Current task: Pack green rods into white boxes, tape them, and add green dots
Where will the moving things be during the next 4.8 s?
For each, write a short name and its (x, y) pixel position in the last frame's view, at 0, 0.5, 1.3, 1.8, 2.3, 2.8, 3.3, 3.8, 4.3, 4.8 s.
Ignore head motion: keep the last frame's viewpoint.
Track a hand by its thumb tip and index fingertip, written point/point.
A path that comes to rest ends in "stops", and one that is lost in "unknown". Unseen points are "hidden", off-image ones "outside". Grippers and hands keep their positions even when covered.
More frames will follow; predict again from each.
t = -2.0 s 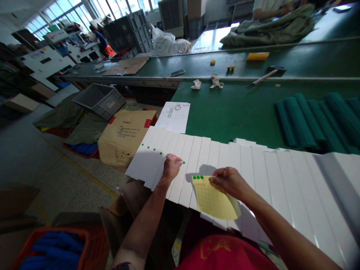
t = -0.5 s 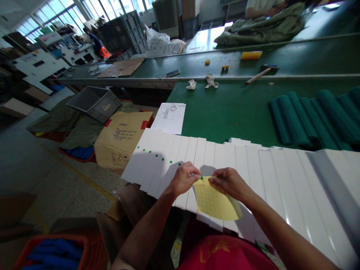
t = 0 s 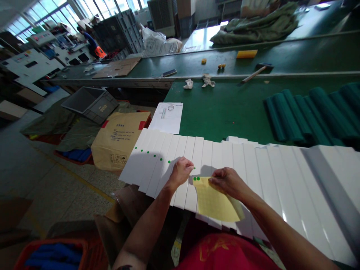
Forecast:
yellow sheet of green dot stickers: (217, 200) (219, 202) (221, 206) (229, 210) (235, 213) (238, 214) (247, 218) (252, 220) (280, 224) outside
left hand: (191, 168)/(194, 170) (192, 167)/(195, 168) (200, 179)/(202, 182) (202, 171)/(204, 175) (202, 172)/(205, 170) (210, 184)/(213, 187) (212, 177)/(215, 180) (214, 175)/(216, 171) (263, 201)/(264, 199) outside
right hand: (211, 179)/(214, 186) (214, 180)/(217, 187) (216, 183)/(218, 189) (224, 186)/(227, 193) (229, 188)/(231, 195) (231, 189)/(233, 195) (241, 192)/(242, 199) (246, 193)/(248, 200) (276, 199)/(270, 200) outside

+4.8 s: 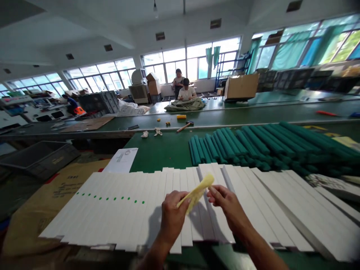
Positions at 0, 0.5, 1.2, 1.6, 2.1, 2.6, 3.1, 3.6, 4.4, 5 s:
yellow sheet of green dot stickers: (197, 194) (201, 190) (186, 194) (176, 197) (181, 210) (189, 206) (179, 198) (183, 222) (180, 213) (180, 213)
left hand: (188, 197)/(190, 197) (198, 218)/(203, 216) (186, 226)/(172, 192) (170, 205)/(156, 186) (183, 216)/(182, 204) (177, 199)/(172, 198) (177, 193)/(179, 196) (177, 212)/(181, 201) (178, 207)/(174, 208) (168, 205)/(165, 207)
right hand: (211, 186)/(207, 190) (213, 196)/(207, 189) (196, 201)/(193, 195) (186, 202)/(183, 197) (182, 203)/(183, 206) (192, 194)/(194, 198) (178, 233)/(176, 216) (184, 196)/(181, 193) (183, 199)/(186, 203) (186, 196)/(187, 196)

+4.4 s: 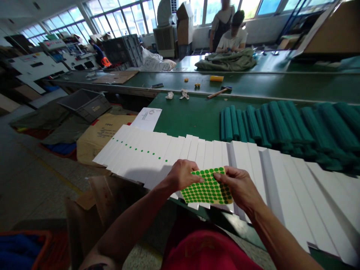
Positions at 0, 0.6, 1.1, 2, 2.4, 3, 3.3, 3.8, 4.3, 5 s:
yellow sheet of green dot stickers: (207, 187) (208, 187) (209, 188) (210, 185) (206, 185) (203, 194) (204, 198) (201, 207) (202, 206) (202, 202)
left hand: (205, 180)/(200, 179) (195, 176)/(190, 175) (196, 173)/(190, 177) (199, 175)/(194, 167) (205, 174)/(202, 172) (207, 172)/(204, 165) (210, 168)/(212, 168) (207, 171)/(206, 176) (174, 158)/(171, 159) (190, 164)/(189, 162)
right hand: (215, 176)/(216, 180) (219, 174)/(217, 173) (222, 173)/(220, 174) (220, 172)/(220, 175) (214, 172)/(217, 177) (210, 171)/(214, 180) (207, 174)/(208, 181) (201, 178)/(207, 185) (204, 178)/(204, 186) (205, 178)/(206, 185)

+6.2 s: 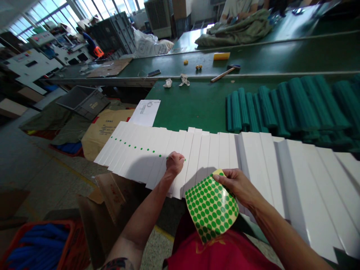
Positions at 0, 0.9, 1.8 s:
left hand: (183, 160)/(184, 160) (211, 173)/(211, 173) (192, 160)/(193, 162)

